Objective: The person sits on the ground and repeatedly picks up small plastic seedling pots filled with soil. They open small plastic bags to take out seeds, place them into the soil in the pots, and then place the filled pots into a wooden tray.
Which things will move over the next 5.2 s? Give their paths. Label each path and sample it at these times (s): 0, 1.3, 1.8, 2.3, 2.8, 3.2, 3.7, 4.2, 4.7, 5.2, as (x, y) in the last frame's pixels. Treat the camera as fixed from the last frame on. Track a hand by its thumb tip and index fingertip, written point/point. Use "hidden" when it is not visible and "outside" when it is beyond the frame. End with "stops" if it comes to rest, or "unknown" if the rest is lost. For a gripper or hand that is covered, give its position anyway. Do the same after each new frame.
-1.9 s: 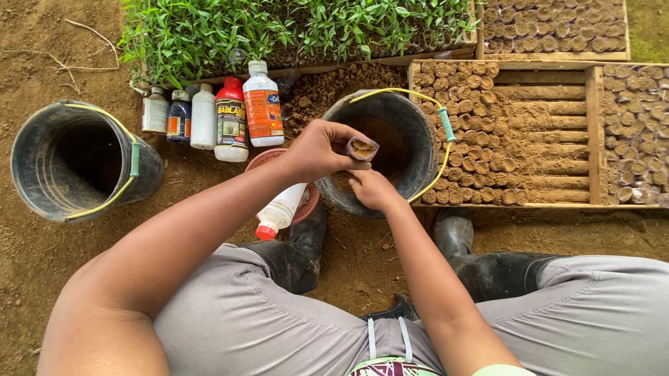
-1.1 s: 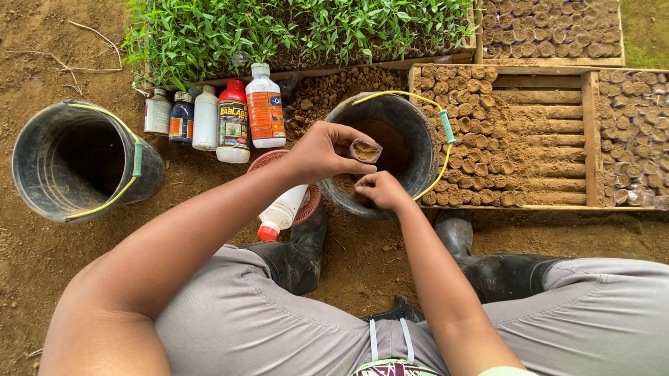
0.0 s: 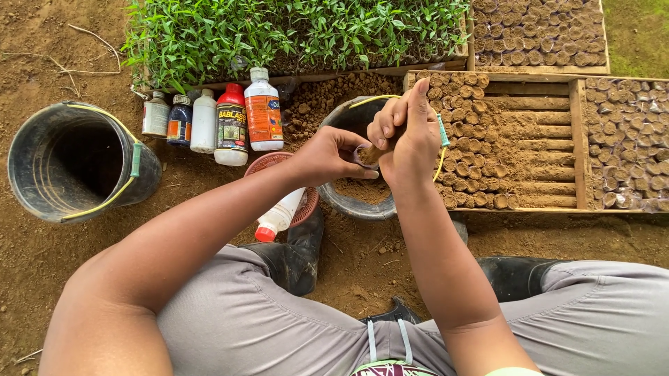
left hand: (369, 177)/(374, 152) (369, 176)/(372, 154) (367, 141)/(371, 148) (368, 156)/(371, 149) (365, 144)/(371, 149) (368, 153)/(371, 149) (366, 150)/(372, 148) (366, 153)/(370, 147) (370, 178)/(373, 148) (371, 170)/(374, 149)
right hand: (434, 85)/(403, 125) (421, 100)/(391, 133) (410, 132)/(394, 151) (365, 177)/(367, 181) (361, 185)/(365, 185) (360, 188)/(364, 183) (358, 190)/(362, 185) (357, 192)/(362, 187) (358, 187)/(362, 182) (364, 189)/(373, 181)

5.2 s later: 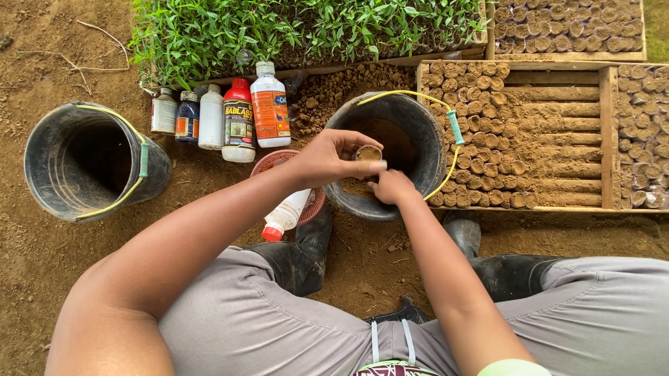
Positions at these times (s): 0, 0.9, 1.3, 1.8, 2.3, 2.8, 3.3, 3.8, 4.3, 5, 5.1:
left hand: (377, 169)/(381, 147) (370, 147)/(376, 142) (373, 184)/(381, 148) (374, 184)/(383, 154) (375, 182)/(381, 154) (377, 172)/(382, 150) (376, 150)/(381, 146) (374, 145)/(378, 149) (377, 162)/(377, 149) (375, 152)/(381, 149) (373, 148)/(380, 149)
right hand: (372, 185)/(381, 177) (370, 186)/(369, 179) (438, 121)/(421, 143) (438, 91)/(407, 126) (432, 91)/(408, 132) (467, 102)/(446, 134) (374, 168)/(378, 188) stops

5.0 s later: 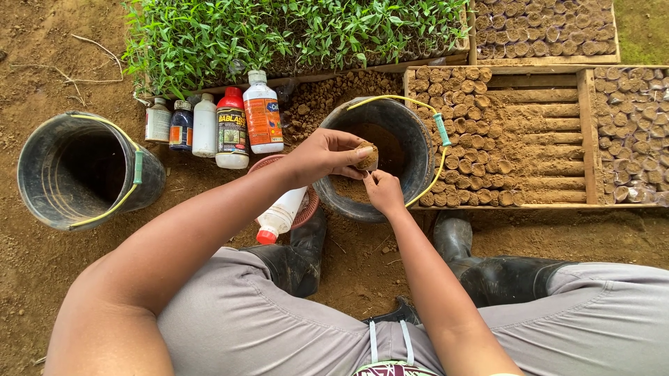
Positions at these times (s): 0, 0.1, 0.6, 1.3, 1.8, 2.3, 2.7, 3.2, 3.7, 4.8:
small clear plastic seedling pot with soil: (365, 158) (365, 158) (358, 156) (357, 168) (465, 139) (507, 168) (498, 172) (503, 179) stops
left hand: (366, 151)/(372, 148) (365, 147)/(371, 148) (366, 155)/(367, 151) (350, 118)/(362, 134) (348, 177)/(341, 153) (338, 169)/(329, 150) (339, 169)/(331, 151) (341, 171)/(333, 152) (338, 165)/(321, 136) (330, 146)/(310, 127)
right hand: (364, 172)/(370, 191) (364, 173)/(369, 190) (371, 166)/(372, 165) (353, 179)/(356, 166) (459, 151)/(463, 140) (499, 171)/(504, 165) (489, 172)/(490, 170) (511, 142)/(508, 143) (352, 156)/(351, 150) (298, 207)/(304, 208)

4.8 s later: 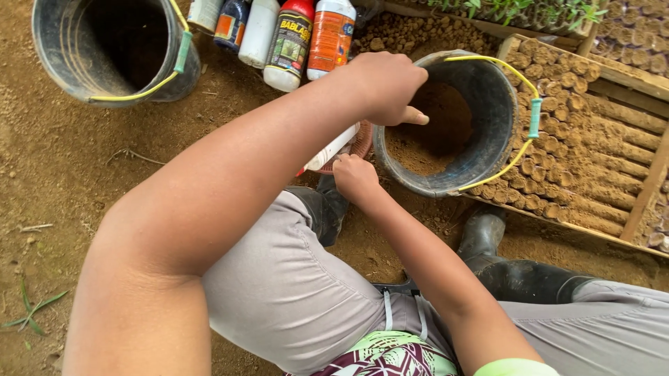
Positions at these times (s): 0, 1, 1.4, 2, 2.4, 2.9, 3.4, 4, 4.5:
small clear plastic seedling bag: (343, 154) (452, 129) (453, 134) (461, 139) (461, 137) (460, 137) (460, 136) (446, 123) (426, 106)
left hand: (419, 120)/(401, 91) (431, 150)/(445, 131) (439, 137)/(437, 138) (448, 156)/(461, 145) (446, 162)/(464, 144) (443, 176)/(460, 149) (440, 176)/(456, 150) (420, 166)/(433, 134) (400, 157)/(414, 119)
right hand: (342, 170)/(345, 172) (467, 132)/(465, 120) (454, 140)/(465, 113) (462, 138)/(471, 116) (466, 135)/(471, 119) (464, 136)/(468, 119) (466, 134)/(466, 119) (449, 134)/(453, 126) (407, 164)/(406, 152)

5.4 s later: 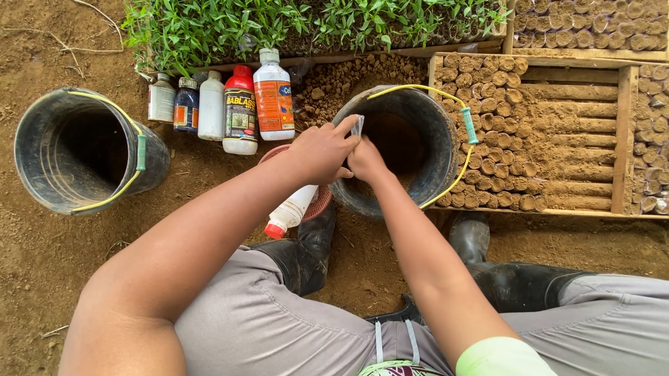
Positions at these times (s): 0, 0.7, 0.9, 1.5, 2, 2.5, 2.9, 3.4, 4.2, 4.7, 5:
small clear plastic seedling bag: (356, 126) (355, 125) (354, 124) (361, 133) (363, 141) (368, 152) (369, 152) (376, 147) (385, 150) (373, 133) (365, 121)
left hand: (346, 173)/(350, 140) (347, 171)/(348, 139) (346, 171)/(348, 138) (348, 175)/(356, 145) (347, 180)/(360, 150) (352, 187)/(365, 158) (351, 185)/(365, 156) (354, 181)/(368, 154) (380, 165)/(390, 147) (395, 154)/(387, 123) (383, 128)/(385, 117)
right hand: (352, 145)/(348, 143) (353, 165)/(359, 158) (349, 176)/(353, 174) (374, 173)/(383, 164) (375, 157)/(375, 156) (423, 98)/(396, 117) (415, 100)/(389, 122) (392, 116)/(380, 115) (395, 136)/(384, 131) (392, 133)/(381, 127) (402, 128)/(388, 120)

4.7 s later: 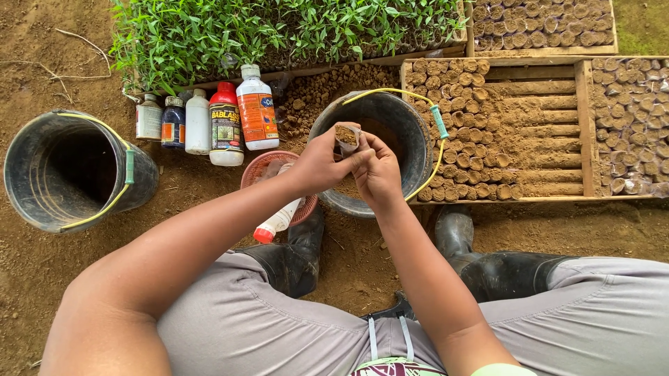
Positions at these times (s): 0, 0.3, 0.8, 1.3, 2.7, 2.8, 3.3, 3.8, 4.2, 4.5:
small clear plastic seedling bag: (347, 139) (337, 127) (345, 149) stops
left hand: (368, 157)/(359, 129) (353, 133)/(356, 123) (349, 166)/(358, 152) (343, 167)/(358, 146) (348, 169)/(355, 149) (347, 170)/(355, 149) (347, 168)/(356, 148) (354, 171)/(358, 144) stops
right hand: (366, 138)/(355, 133) (374, 132)/(361, 125) (337, 167)/(338, 147) (342, 163)/(346, 148) (338, 174)/(341, 155) (337, 174)/(339, 153) (337, 174)/(340, 147) (367, 164)/(370, 155) (353, 196)/(355, 190) (375, 148)/(367, 161)

